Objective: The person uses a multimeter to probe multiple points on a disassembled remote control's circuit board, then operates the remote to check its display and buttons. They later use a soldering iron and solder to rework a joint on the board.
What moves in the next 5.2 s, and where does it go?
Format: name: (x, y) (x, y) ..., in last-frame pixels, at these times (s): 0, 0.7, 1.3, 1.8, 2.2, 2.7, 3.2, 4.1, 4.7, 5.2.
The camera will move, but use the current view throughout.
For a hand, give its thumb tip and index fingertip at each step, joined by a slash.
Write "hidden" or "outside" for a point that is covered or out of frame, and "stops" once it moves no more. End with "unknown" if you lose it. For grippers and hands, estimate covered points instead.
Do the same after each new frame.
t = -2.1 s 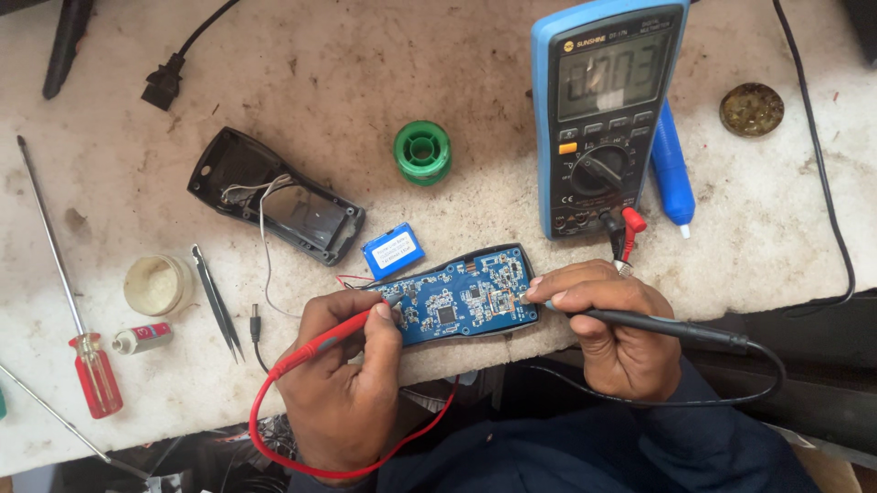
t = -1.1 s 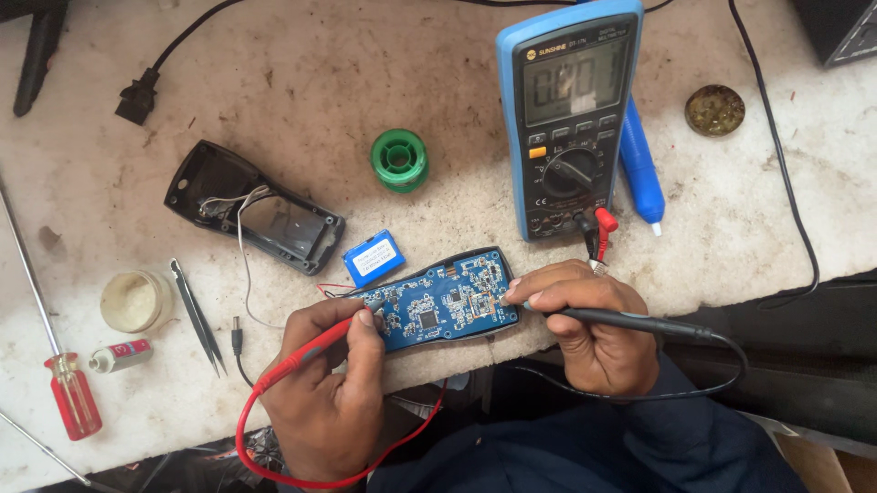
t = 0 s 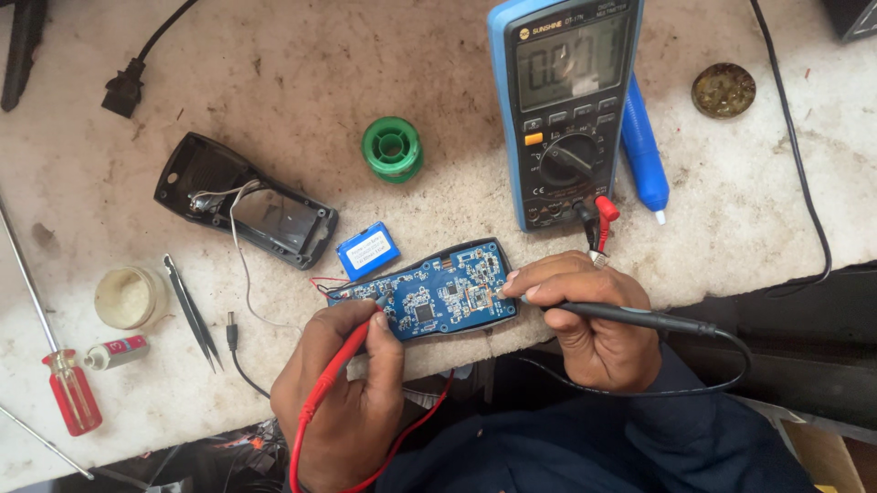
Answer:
red multimeter probe: (343, 359) (347, 359) (347, 357) (341, 359) (343, 355) (343, 355) (342, 353) (305, 372) (319, 409) (353, 411)
left hand: (382, 315)/(368, 306) (385, 314)/(368, 307) (384, 313)/(369, 304) (381, 314)/(363, 303) (382, 311)/(365, 301) (381, 310)/(364, 300) (381, 310)/(363, 301) (355, 323)/(341, 309) (364, 344)/(352, 337) (387, 354)/(372, 343)

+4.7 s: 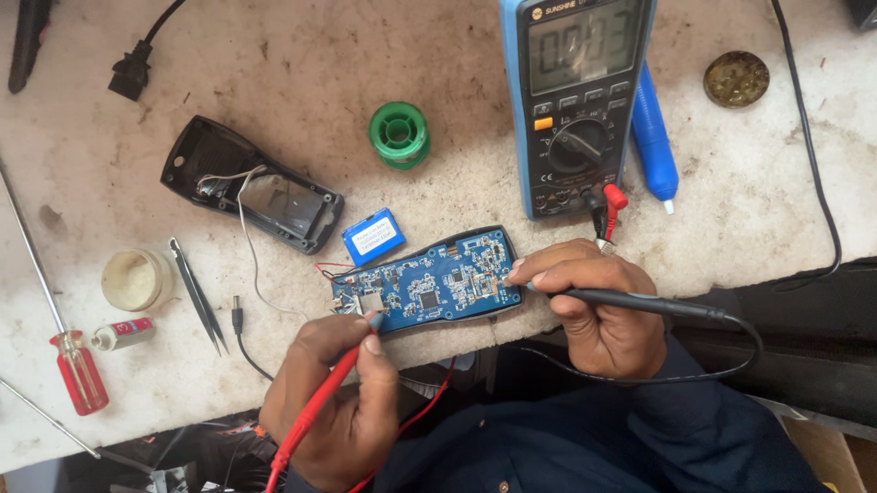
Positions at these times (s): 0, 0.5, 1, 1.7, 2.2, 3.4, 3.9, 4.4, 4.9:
red multimeter probe: (323, 393) (356, 396) (359, 395) (366, 396) (370, 384) (351, 375) (339, 355) (317, 346) (314, 346)
left hand: (369, 331)/(357, 323) (391, 341)/(377, 329) (389, 342)/(373, 331) (395, 342)/(379, 330) (395, 331)/(381, 316) (383, 323)/(367, 313) (377, 314)/(360, 304) (366, 313)/(356, 300) (364, 311)/(357, 300)

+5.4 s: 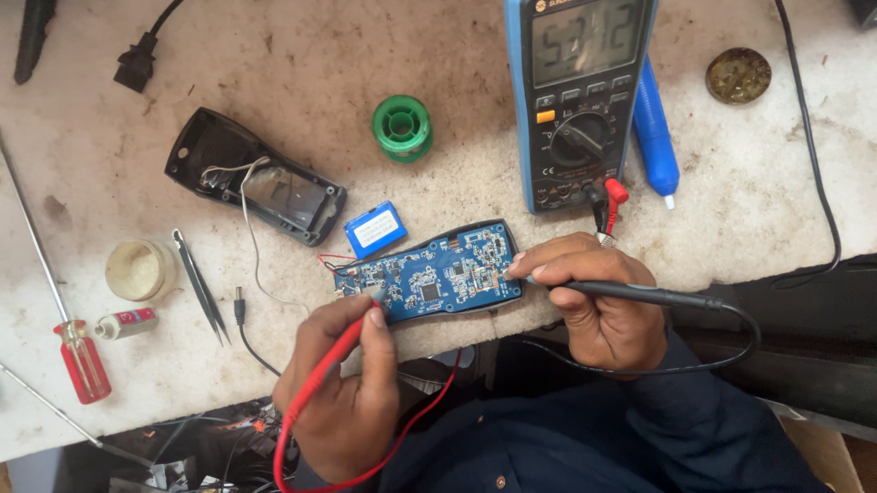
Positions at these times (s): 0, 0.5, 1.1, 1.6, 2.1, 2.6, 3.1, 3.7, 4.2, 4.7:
red multimeter probe: (332, 357) (345, 360) (350, 360) (379, 383) (418, 395) (392, 372) (388, 368) stops
left hand: (375, 312)/(359, 302) (382, 313)/(366, 304) (385, 312)/(369, 304) (403, 324)/(388, 312) (436, 339)/(423, 322) (415, 319)/(396, 308) stops

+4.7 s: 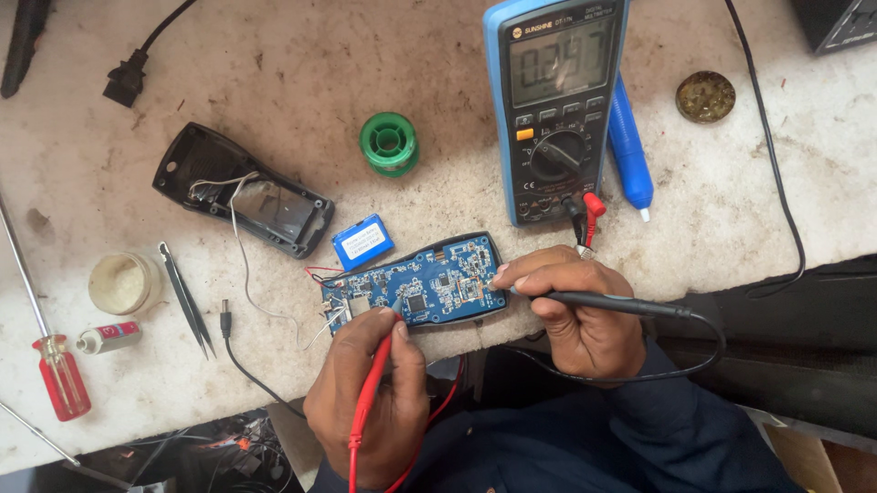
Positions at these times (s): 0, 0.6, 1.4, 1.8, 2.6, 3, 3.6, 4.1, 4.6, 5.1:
red multimeter probe: (371, 378) (366, 380) (371, 375) (373, 376) (469, 421) outside outside outside (382, 399) (375, 408)
black multimeter probe: (600, 301) (601, 301) (601, 301) (602, 301) (623, 297) (618, 285) (612, 209) (587, 232) (617, 251) (626, 274)
left hand: (400, 326)/(384, 314) (394, 324)/(378, 316) (398, 325)/(381, 314) (399, 325)/(382, 314) (490, 455)/(485, 393) outside outside (442, 482)/(411, 440) (427, 375)/(418, 357) (422, 383)/(424, 361)

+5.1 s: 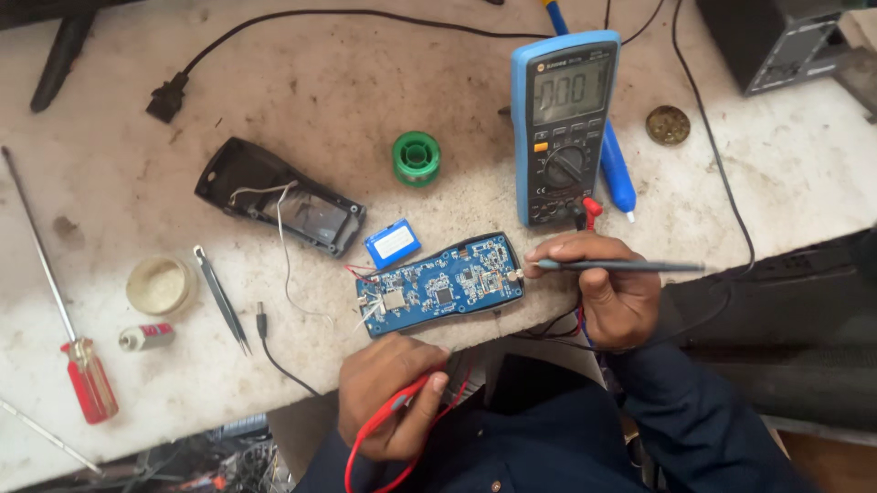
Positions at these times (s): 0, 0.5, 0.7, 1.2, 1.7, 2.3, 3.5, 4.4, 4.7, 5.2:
red multimeter probe: (401, 400) (494, 417) (553, 397) (608, 234) (660, 76) (607, 172) stops
black multimeter probe: (619, 266) (594, 356) (590, 367) (637, 233) (690, 86) (632, 165) stops
black remote with blue circuit board: (441, 285) (441, 285) (441, 285) (441, 285) (441, 285) (441, 285) (417, 245) (396, 224) (402, 223) (404, 223)
left hand: (440, 378)/(442, 356) (515, 430)/(541, 401) (566, 443)/(594, 404) (480, 437)/(477, 409) (458, 442)/(453, 410) (458, 427)/(456, 405) (388, 270)/(378, 247) (358, 292)/(349, 241) (362, 287)/(355, 236) (364, 286)/(357, 236)
right hand: (591, 276)/(562, 254) (601, 376)/(568, 357) (605, 426)/(566, 366) (825, 225)/(859, 148) (673, 112)/(668, 60) (640, 276)/(644, 246) (496, 250)/(508, 184) (413, 249)/(404, 231) stops

